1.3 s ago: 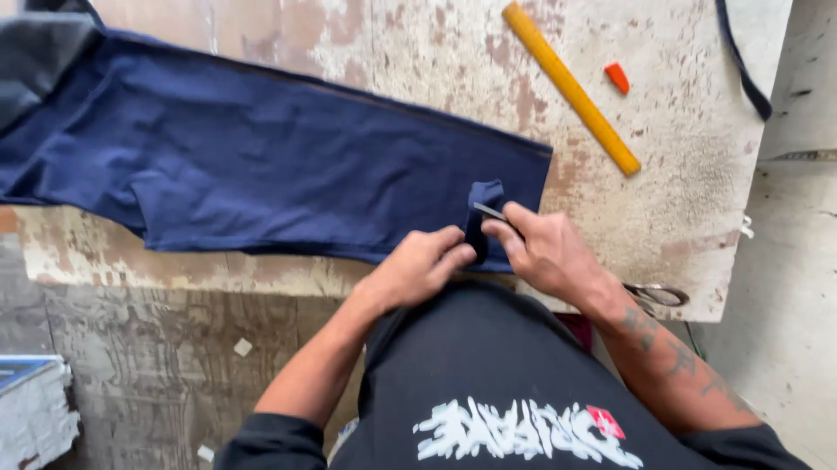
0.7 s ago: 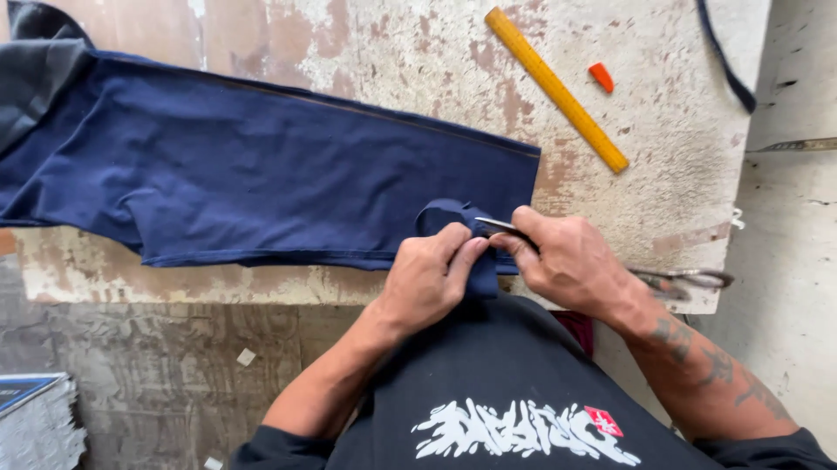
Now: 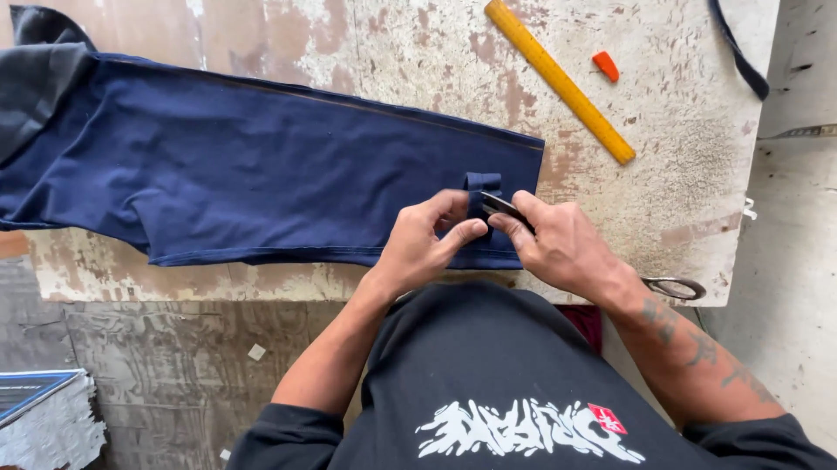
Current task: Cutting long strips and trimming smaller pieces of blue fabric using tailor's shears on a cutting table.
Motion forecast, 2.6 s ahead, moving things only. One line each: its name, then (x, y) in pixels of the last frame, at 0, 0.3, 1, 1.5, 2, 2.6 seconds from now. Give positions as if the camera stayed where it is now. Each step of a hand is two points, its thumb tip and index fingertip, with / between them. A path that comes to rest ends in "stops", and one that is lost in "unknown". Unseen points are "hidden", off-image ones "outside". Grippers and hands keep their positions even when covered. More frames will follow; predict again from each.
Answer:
small blue fabric strip: (480, 198) (462, 199) (478, 201) (484, 199) (509, 223) (485, 186)
black thread snips with cord loop: (505, 209) (501, 211) (532, 206) (518, 214) (582, 236) (595, 255)
left hand: (482, 224)/(471, 215) (483, 222)/(467, 241) (479, 224)/(466, 230) (473, 227)/(469, 229) (504, 246)/(486, 264) (491, 223)/(486, 240)
right hand: (497, 219)/(524, 229) (498, 212)/(521, 232) (486, 204)/(493, 219) (481, 220)/(508, 224) (518, 224)/(524, 244) (611, 261)/(566, 245)

